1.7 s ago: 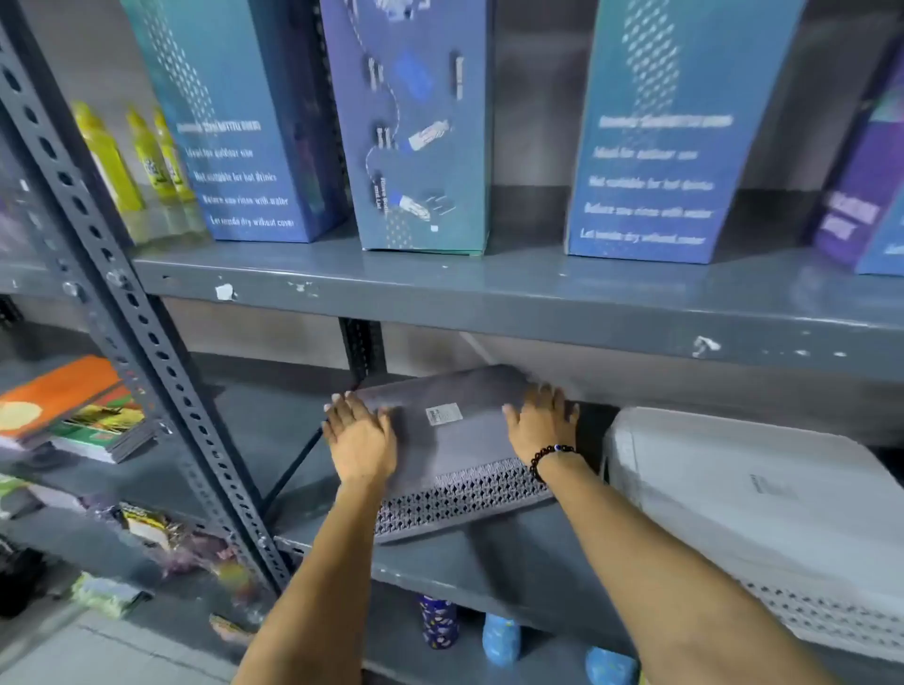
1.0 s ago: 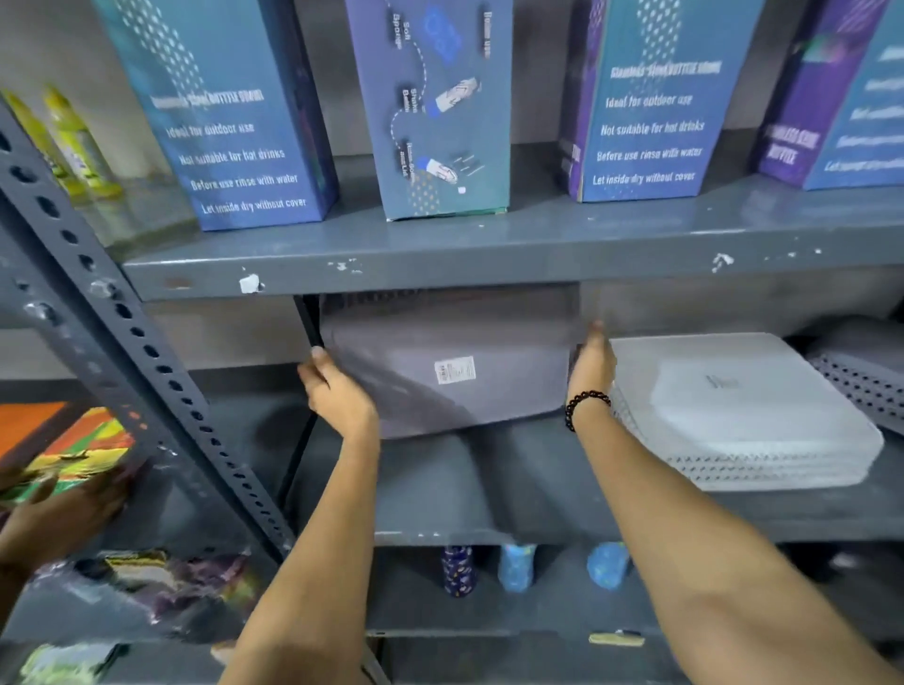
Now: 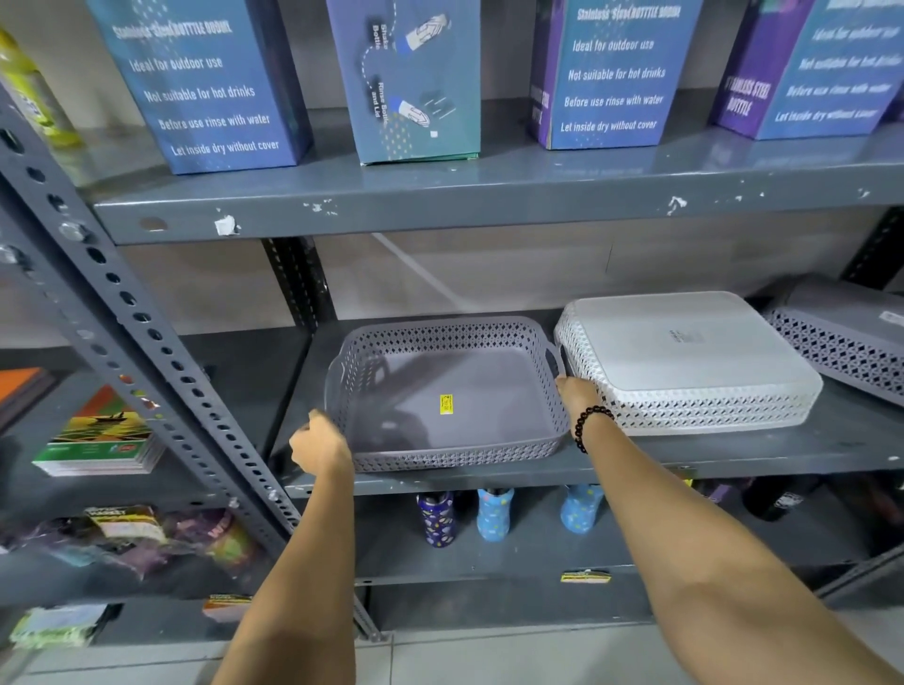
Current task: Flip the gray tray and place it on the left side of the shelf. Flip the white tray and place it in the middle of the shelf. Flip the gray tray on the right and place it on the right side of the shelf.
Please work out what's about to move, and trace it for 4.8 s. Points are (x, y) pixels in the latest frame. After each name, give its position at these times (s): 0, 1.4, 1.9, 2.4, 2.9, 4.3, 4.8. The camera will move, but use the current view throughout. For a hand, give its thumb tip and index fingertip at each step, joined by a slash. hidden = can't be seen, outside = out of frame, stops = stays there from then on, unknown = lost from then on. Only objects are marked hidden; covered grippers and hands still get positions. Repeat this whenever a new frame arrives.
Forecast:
gray perforated plastic tray: (446, 395) (360, 399) stops
white perforated plastic tray: (686, 359) (670, 357) (663, 351) (645, 378) (638, 379) (556, 388) (556, 388)
gray perforated plastic tray: (850, 336) (850, 336) (850, 336) (850, 336) (850, 336) (805, 367) (860, 296)
left hand: (315, 418)/(330, 421) (610, 294)/(576, 322) (577, 315)/(585, 339) (584, 394)/(602, 396) (575, 404)/(607, 406) (851, 267)/(796, 282) (795, 251)/(796, 277)
right hand: (563, 381)/(560, 396) (767, 298)/(776, 327) (819, 316)/(793, 331) (797, 372)/(788, 377) (809, 376)/(782, 376) outside outside

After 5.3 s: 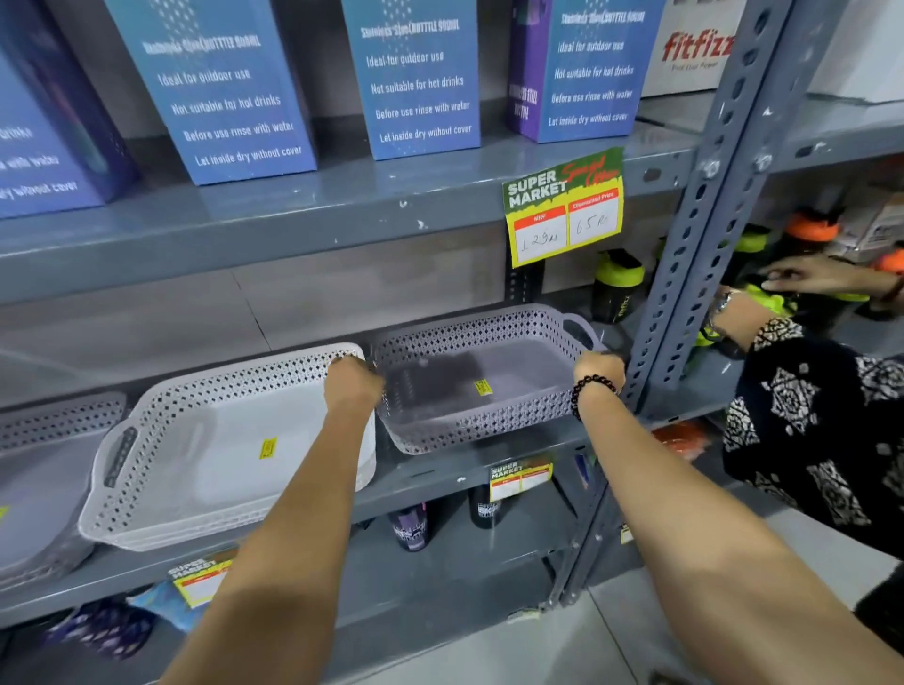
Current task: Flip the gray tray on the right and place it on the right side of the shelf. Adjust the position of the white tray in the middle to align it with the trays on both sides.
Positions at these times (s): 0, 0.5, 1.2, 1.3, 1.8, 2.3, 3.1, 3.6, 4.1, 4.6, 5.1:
white perforated plastic tray: (233, 448) (233, 448) (291, 434) (296, 436) (309, 432) (307, 426) (305, 437) stops
gray perforated plastic tray: (483, 377) (481, 382) (504, 377) stops
left hand: (372, 380)/(370, 387) (380, 396)/(372, 389) (125, 425)/(101, 429) (120, 427)/(105, 424) (104, 451)/(116, 414) (106, 446)/(117, 408) (93, 466)/(111, 424) (94, 466)/(111, 426) (93, 466)/(108, 421) (90, 464)/(104, 422) (114, 454)/(102, 426)
right hand: (597, 357)/(597, 365) (549, 372)/(604, 365) (366, 398)/(375, 363) (375, 401)/(374, 363) (372, 399)/(369, 363) (376, 395)/(367, 352) (376, 406)/(369, 362) (378, 408)/(371, 363) (378, 407)/(372, 362) (377, 406)/(372, 361) (363, 405)/(371, 363)

